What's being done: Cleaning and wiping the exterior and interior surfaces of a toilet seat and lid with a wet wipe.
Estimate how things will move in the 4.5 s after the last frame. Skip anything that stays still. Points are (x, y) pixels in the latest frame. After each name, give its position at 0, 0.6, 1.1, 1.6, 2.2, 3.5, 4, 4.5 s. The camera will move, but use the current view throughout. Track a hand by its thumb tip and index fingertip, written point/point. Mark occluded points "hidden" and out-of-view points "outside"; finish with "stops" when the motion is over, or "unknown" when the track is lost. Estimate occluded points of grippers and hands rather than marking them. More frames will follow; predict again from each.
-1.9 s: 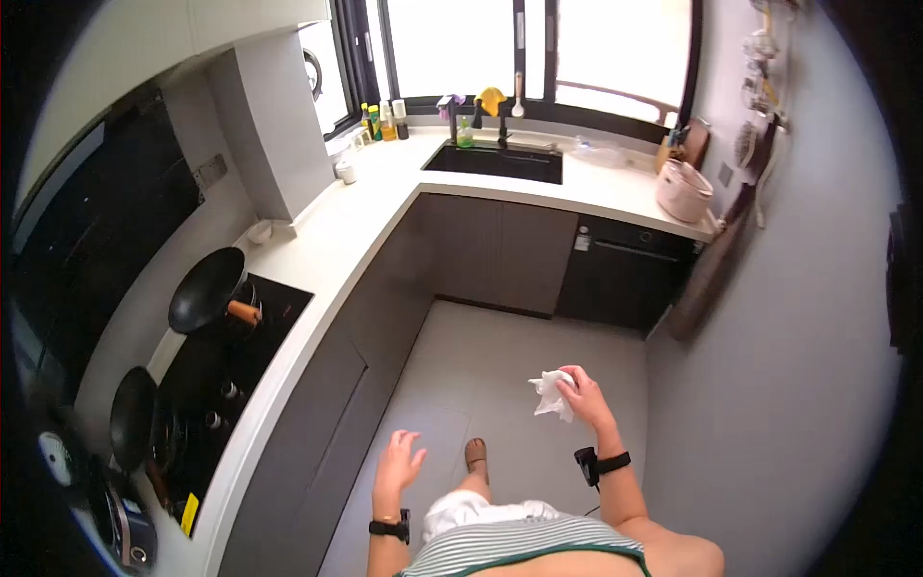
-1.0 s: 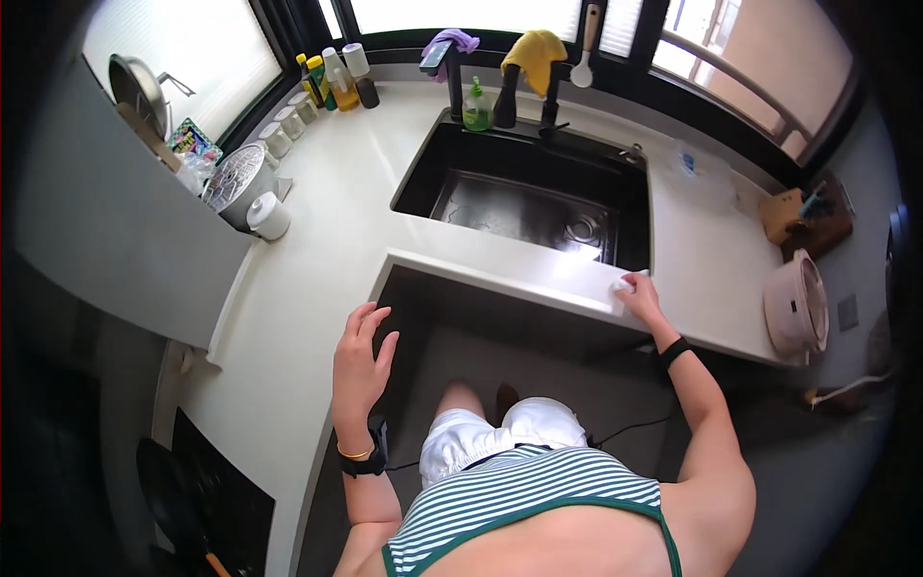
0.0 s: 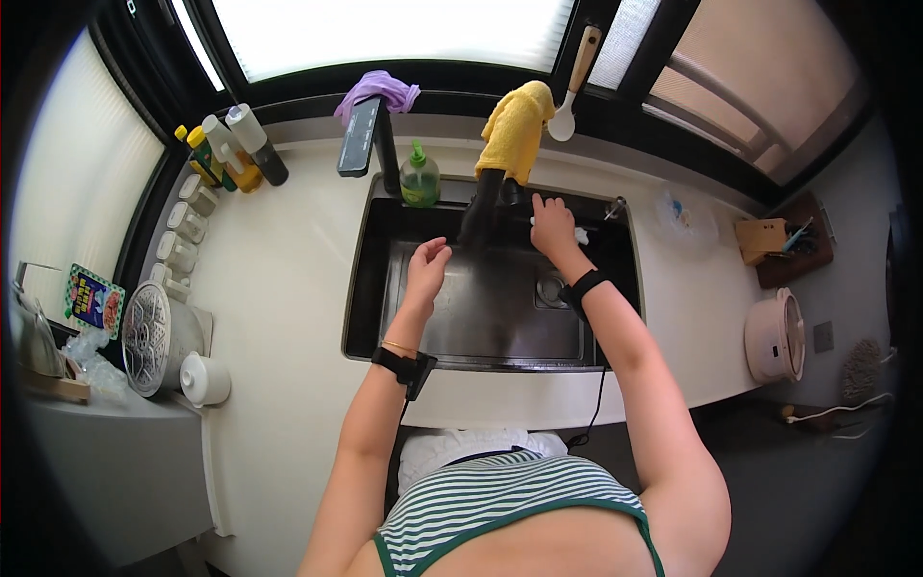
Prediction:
white wet wipe: (577, 235) (455, 289) (460, 278) (465, 278) (443, 277) (458, 283) (440, 277) hidden
left hand: (449, 248)/(445, 241) (439, 247)/(444, 241) (439, 250)/(442, 250) (454, 251)/(462, 256) (431, 260)/(455, 269) (448, 268)/(463, 267) (431, 274)/(438, 269) (466, 260)/(486, 259)
right hand: (541, 222)/(538, 195) (460, 267)/(450, 267) (462, 256)/(454, 261) (478, 247)/(466, 257) (450, 256)/(453, 257) (453, 255)/(465, 251) (449, 253)/(437, 265) (456, 271)/(466, 273)

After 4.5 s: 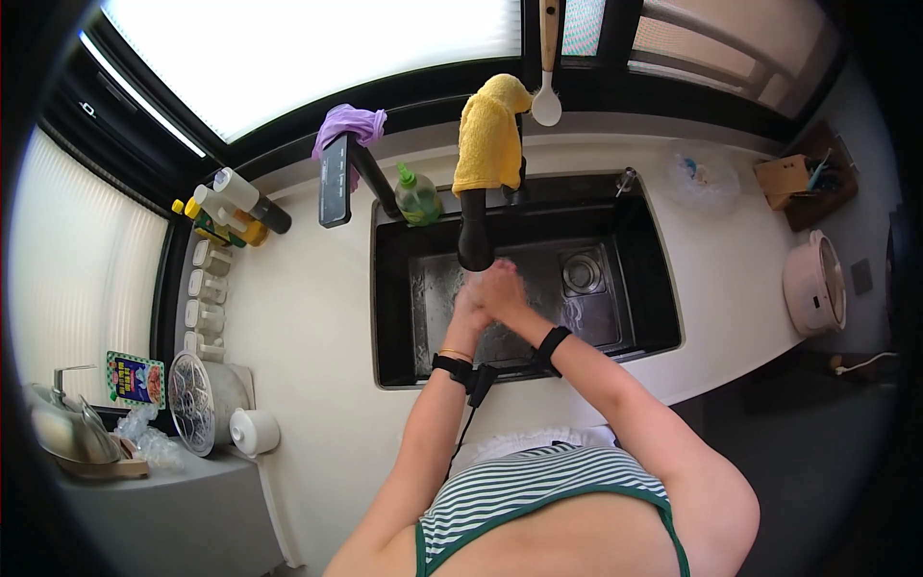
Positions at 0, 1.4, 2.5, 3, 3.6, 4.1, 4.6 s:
white wet wipe: hidden hidden (463, 290) (460, 282) (494, 277) (460, 287) (461, 288)
left hand: (479, 265)/(498, 261) (453, 275)/(478, 265) (447, 277)/(462, 276) (451, 275)/(478, 266) (484, 251)/(492, 269) (433, 266)/(459, 259) (435, 270)/(470, 265)
right hand: (470, 281)/(481, 279) (449, 277)/(460, 271) (464, 277)/(466, 273) (456, 286)/(461, 270) (508, 265)/(511, 254) (465, 281)/(472, 281) (465, 267)/(469, 270)

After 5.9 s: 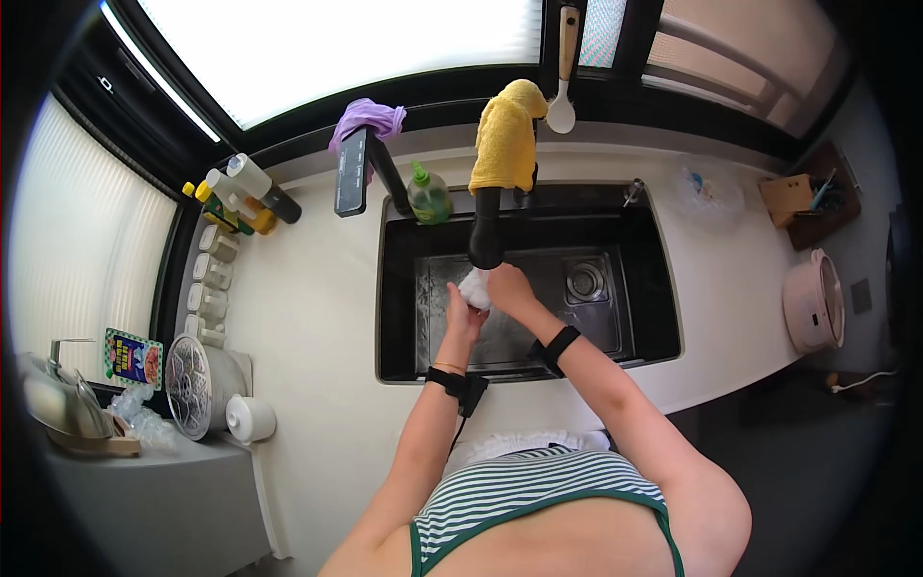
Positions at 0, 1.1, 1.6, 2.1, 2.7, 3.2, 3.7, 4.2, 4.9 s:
white wet wipe: (475, 288) (498, 286) (498, 280) (462, 285) (461, 288) (461, 291) (483, 274) (477, 272) (487, 272)
left hand: (447, 280)/(474, 276) (488, 259)/(503, 266) (483, 253)/(491, 273) (436, 267)/(465, 261) (464, 258)/(490, 252) (441, 271)/(466, 265) (474, 251)/(487, 258) (490, 263)/(485, 265) (477, 249)/(492, 267)
right hand: (483, 276)/(485, 270) (510, 270)/(516, 248) (509, 275)/(512, 264) (470, 278)/(478, 281) (460, 284)/(478, 269) (453, 270)/(457, 271) (507, 276)/(507, 262) (521, 264)/(524, 254) (543, 201)/(536, 205)

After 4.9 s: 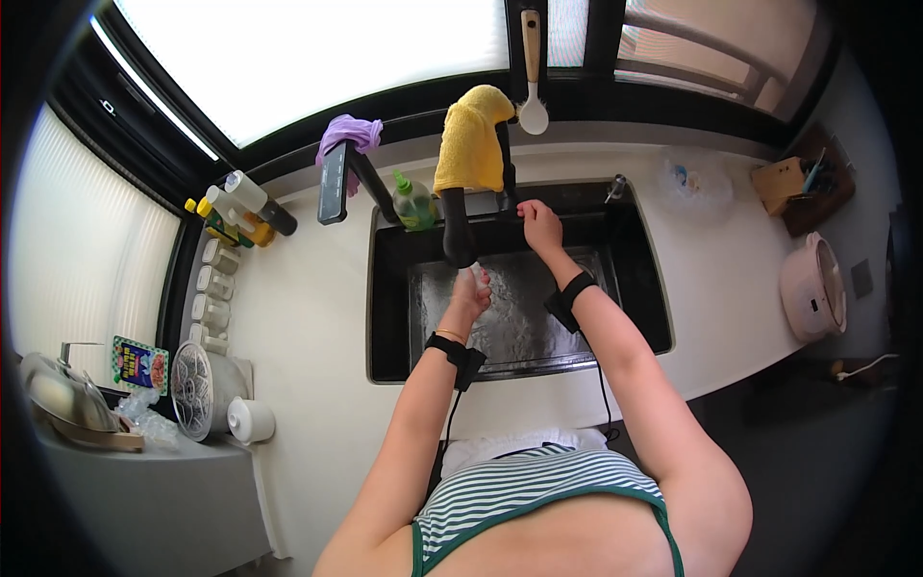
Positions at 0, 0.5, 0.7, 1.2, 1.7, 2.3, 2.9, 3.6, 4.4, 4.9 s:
white wet wipe: (476, 276) (459, 276) (451, 286) hidden hidden (488, 291) (541, 305) (666, 427) outside outside
left hand: (465, 253)/(481, 270) (456, 261)/(462, 278) (454, 260)/(465, 273) (440, 256)/(456, 282) (452, 268)/(460, 282) (478, 255)/(504, 260) (543, 307)/(542, 300) (612, 382)/(626, 369) outside outside
right hand: (527, 204)/(521, 208) (526, 192)/(521, 196) (528, 243)/(531, 237) (590, 300)/(592, 289) (584, 312)/(588, 299) (551, 322)/(559, 292) (545, 326)/(559, 307) (666, 421)/(676, 414) outside unknown

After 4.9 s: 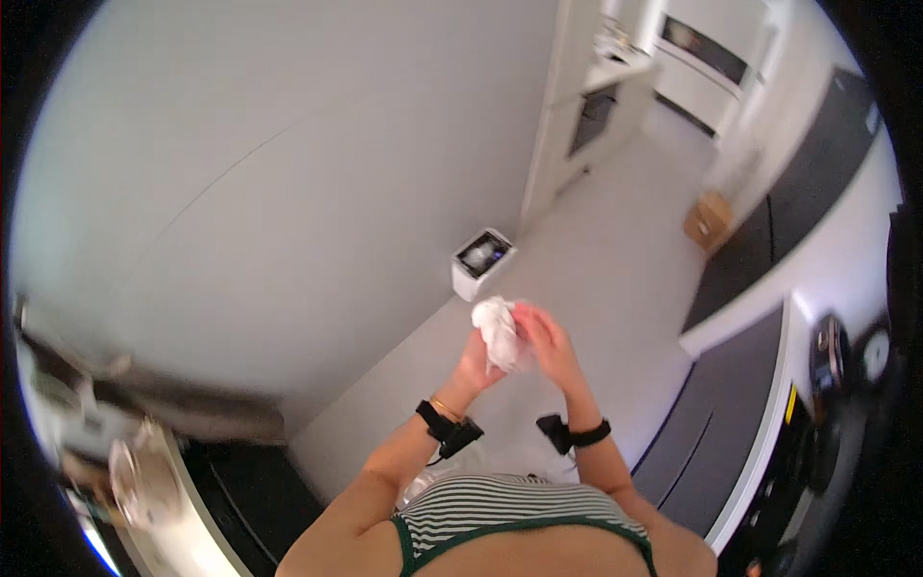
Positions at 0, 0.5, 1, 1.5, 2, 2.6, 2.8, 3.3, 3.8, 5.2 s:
white wet wipe: (496, 330) (611, 304) (634, 179) (666, 167) (670, 140) (679, 113) (692, 114) (699, 100) (678, 79) (605, 62)
left hand: (494, 315)/(519, 313) (627, 286)/(631, 278) (638, 175)/(634, 177) (616, 134)/(615, 139) (560, 137)/(553, 138) (672, 97)/(669, 95) (691, 106)/(690, 109) (696, 93)/(695, 96) (671, 76)/(668, 74) (641, 79)/(637, 77)
right hand: (528, 325)/(520, 311) (584, 307)/(584, 297) (644, 188)/(636, 192) (672, 163)/(665, 165) (676, 136)/(670, 139) (683, 112)/(681, 113) (695, 116)/(694, 118) (706, 101)/(702, 102) (682, 75)/(676, 75) (610, 67)/(603, 63)

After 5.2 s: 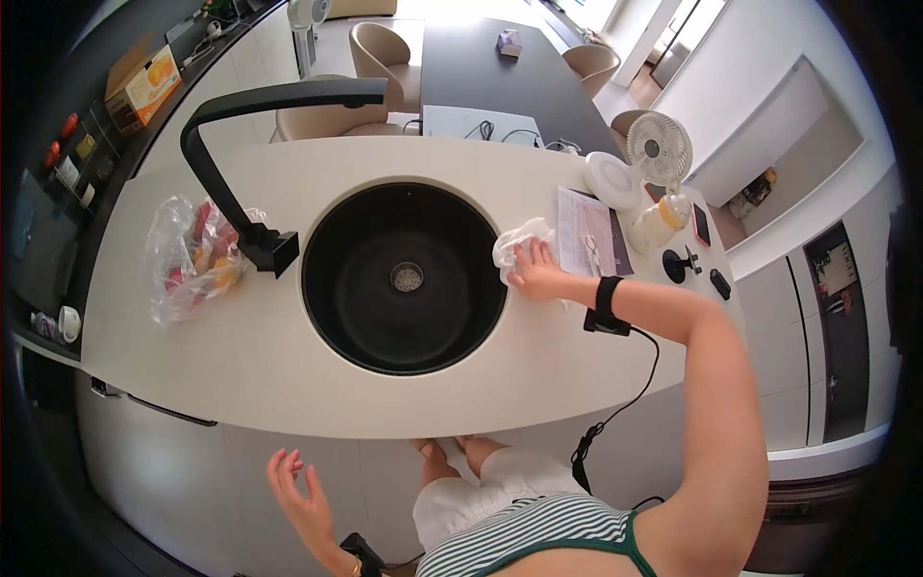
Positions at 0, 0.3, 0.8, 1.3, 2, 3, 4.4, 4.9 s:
white wet wipe: (521, 247) (521, 205) (378, 155) (317, 283) (569, 366) (741, 421) (739, 256) (710, 198)
left hand: (308, 470)/(296, 454) (285, 470)/(272, 456) (289, 484)/(275, 472) (278, 496)/(262, 484) (531, 439)/(538, 419) (754, 387)/(757, 379) (693, 239)/(692, 235) (714, 211)/(715, 206)
right hand: (510, 277)/(516, 245) (488, 217)/(510, 199) (364, 180)/(356, 164) (340, 296)/(333, 295) (573, 409)/(565, 394) (751, 428)/(746, 419) (742, 251)/(739, 251) (716, 187)/(707, 191)

